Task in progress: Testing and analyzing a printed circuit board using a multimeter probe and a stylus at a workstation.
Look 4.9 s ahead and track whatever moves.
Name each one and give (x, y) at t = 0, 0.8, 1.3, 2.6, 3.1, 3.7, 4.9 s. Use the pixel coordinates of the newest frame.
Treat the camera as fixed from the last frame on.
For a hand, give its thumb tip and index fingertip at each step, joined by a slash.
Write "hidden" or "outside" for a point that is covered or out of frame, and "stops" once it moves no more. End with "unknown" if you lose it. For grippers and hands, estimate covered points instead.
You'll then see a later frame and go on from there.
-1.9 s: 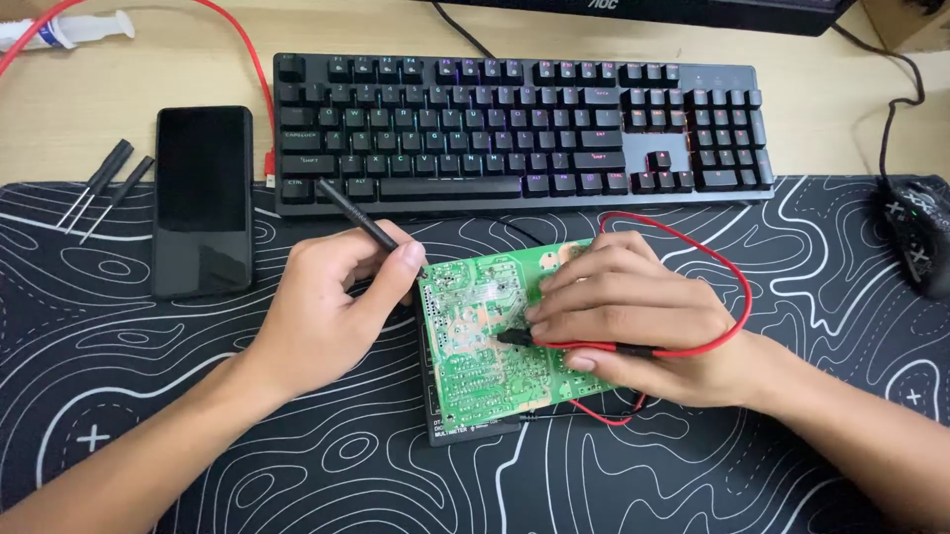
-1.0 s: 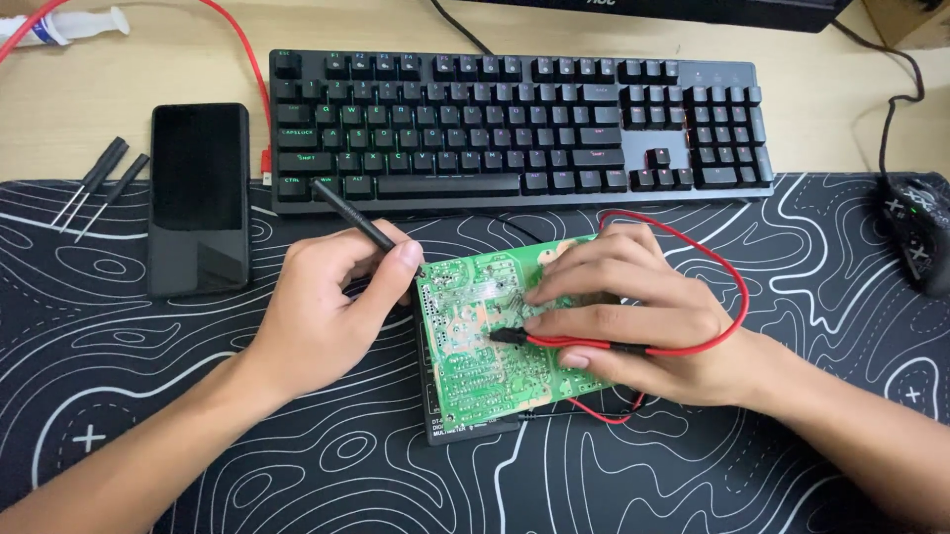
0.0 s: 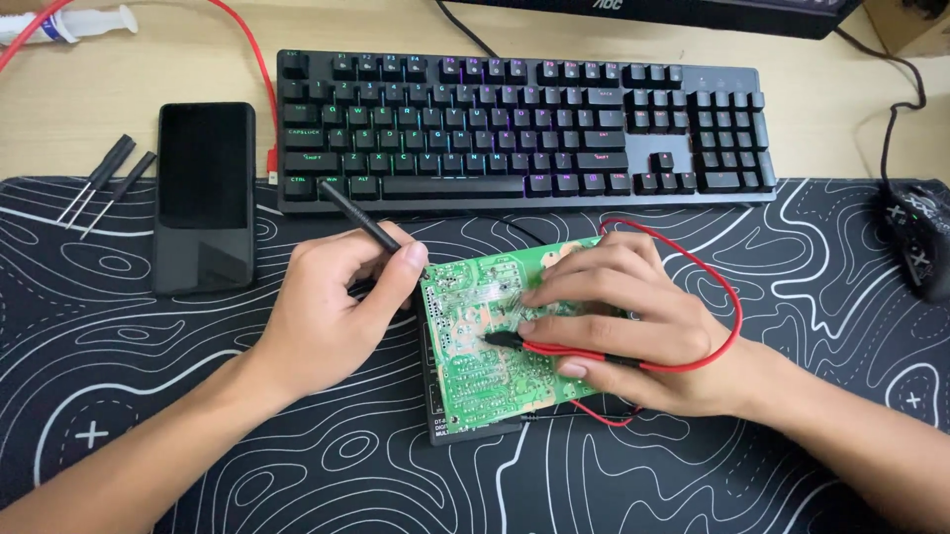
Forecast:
red multimeter probe: (568, 352) (570, 351) (569, 355) (568, 377) (566, 386) stops
right hand: (562, 368)/(523, 334) (564, 365)/(527, 334) (565, 371)/(527, 340) (570, 396)/(525, 365) (571, 406)/(523, 376) stops

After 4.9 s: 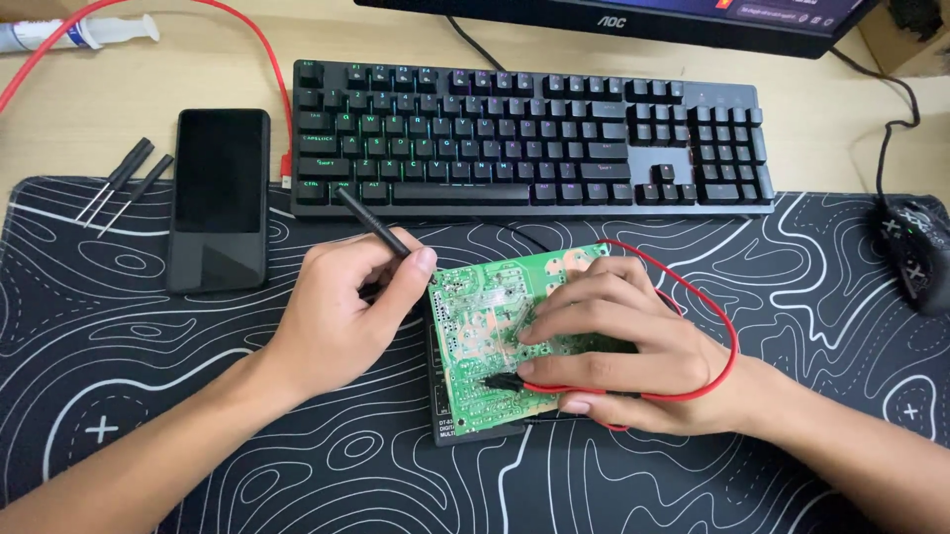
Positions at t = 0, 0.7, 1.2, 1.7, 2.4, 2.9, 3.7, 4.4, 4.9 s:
red multimeter probe: (567, 390) (565, 384) (567, 384) (569, 381) (571, 374) (573, 360) (574, 353) (577, 350) (585, 345)
right hand: (567, 406)/(524, 378) (566, 399)/(523, 371) (567, 398)/(524, 370) (569, 393)/(526, 368) (570, 388)/(529, 363) (570, 371)/(531, 347) (572, 361)/(532, 340) (574, 358)/(538, 341) (580, 348)/(551, 333)

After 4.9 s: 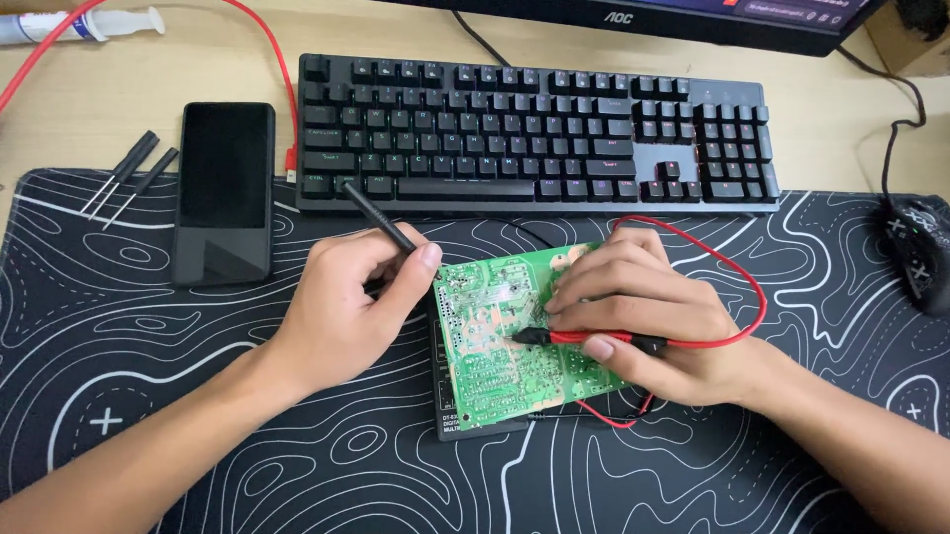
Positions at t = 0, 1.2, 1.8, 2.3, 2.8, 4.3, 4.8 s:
red multimeter probe: (591, 340) (597, 296) (597, 296) (598, 298) (597, 311) (600, 348) (600, 357)
right hand: (585, 343)/(556, 329) (596, 297)/(569, 287) (598, 298)/(570, 288) (598, 298)/(570, 288) (595, 314)/(567, 302) (593, 348)/(566, 341) (594, 360)/(564, 350)

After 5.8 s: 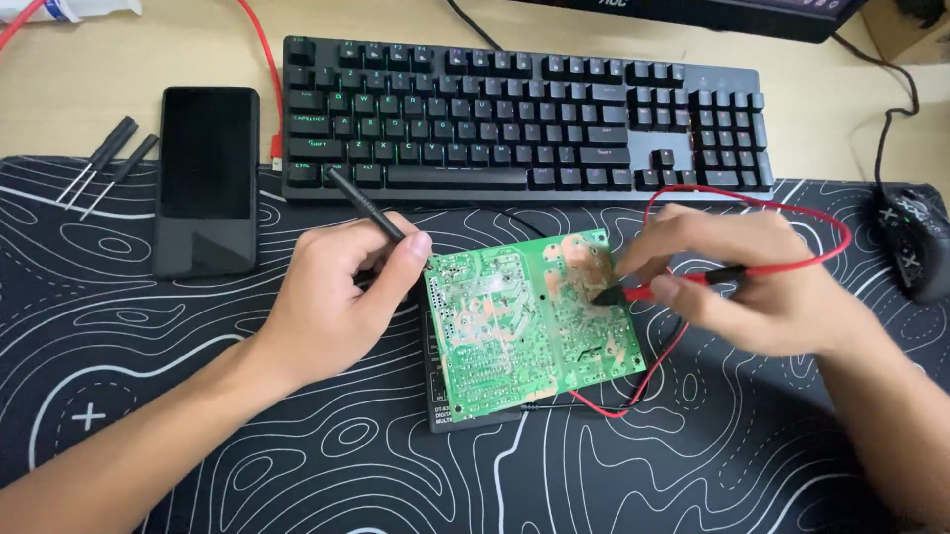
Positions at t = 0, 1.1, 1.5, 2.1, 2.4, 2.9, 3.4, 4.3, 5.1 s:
red multimeter probe: (668, 286) (690, 253) (685, 253) (645, 220) (659, 229) (652, 256) (660, 225) (634, 337) (623, 337)
left hand: (422, 242)/(412, 286) (422, 244)/(421, 281) (424, 244)/(411, 289) (423, 244)/(419, 283) (422, 244)/(415, 287) (426, 241)/(428, 276) (427, 241)/(426, 277) (423, 244)/(443, 255) (423, 245)/(442, 256)
right hand: (655, 280)/(624, 278) (679, 239)/(640, 258) (678, 237)/(641, 256) (633, 211)/(614, 253) (638, 203)/(624, 251) (630, 226)/(622, 263) (641, 200)/(621, 244) (597, 311)/(593, 335) (586, 318)/(572, 341)

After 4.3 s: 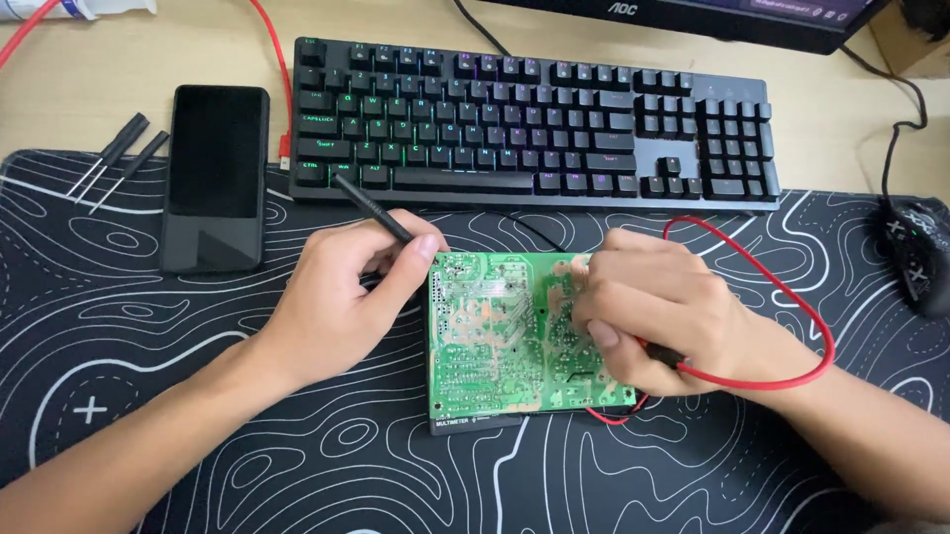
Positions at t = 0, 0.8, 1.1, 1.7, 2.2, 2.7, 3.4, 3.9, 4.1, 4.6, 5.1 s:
red multimeter probe: (638, 341) (627, 340) (625, 338) (597, 395) (595, 394) (595, 390) (584, 411) (577, 417) (579, 417) (576, 417) (570, 343)
right hand: (603, 314)/(597, 338) (591, 321)/(576, 344) (593, 322)/(578, 344) (565, 389)/(548, 395) (560, 384)/(540, 391) (561, 381)/(543, 392) (551, 406)/(529, 411) (550, 404)/(526, 420) (557, 402)/(526, 418) (561, 403)/(525, 415) (547, 340)/(524, 335)

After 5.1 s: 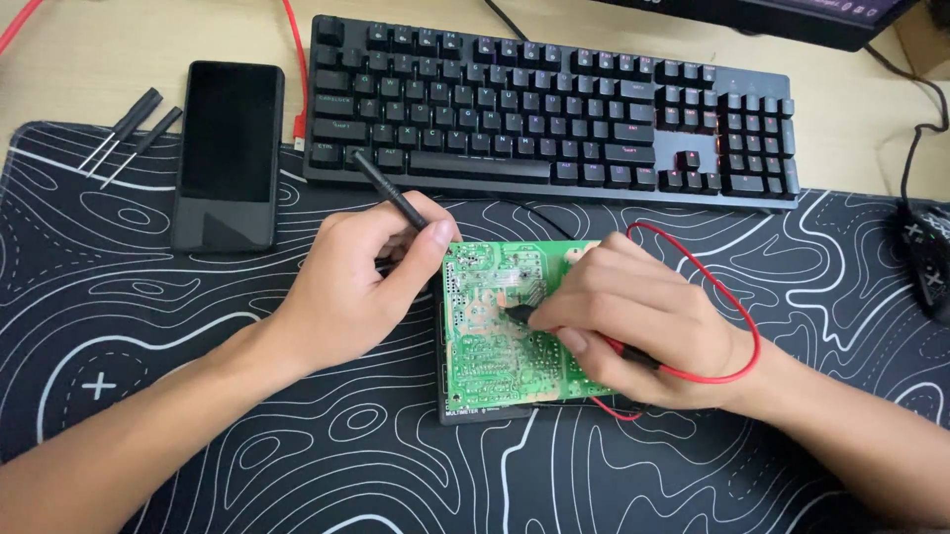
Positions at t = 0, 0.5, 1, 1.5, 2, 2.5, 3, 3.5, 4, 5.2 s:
red multimeter probe: (586, 335) (575, 332) (577, 327) (575, 312) (575, 308) (574, 312) (572, 329) (575, 328) (583, 325) (507, 306)
left hand: (447, 231)/(458, 248) (446, 231)/(456, 253) (446, 232)/(453, 254) (447, 233)/(454, 254) (447, 232)/(454, 254) (447, 228)/(456, 253) (334, 115)/(385, 68) (279, 88)/(344, 59) (521, 361)/(541, 335) (515, 339)/(521, 312)
right hand: (564, 331)/(539, 326) (554, 334)/(528, 322) (556, 329)/(531, 317) (560, 308)/(532, 299) (556, 309)/(531, 296) (553, 313)/(528, 302) (551, 337)/(527, 318) (553, 335)/(531, 315) (562, 345)/(538, 312) (912, 228)/(915, 245)

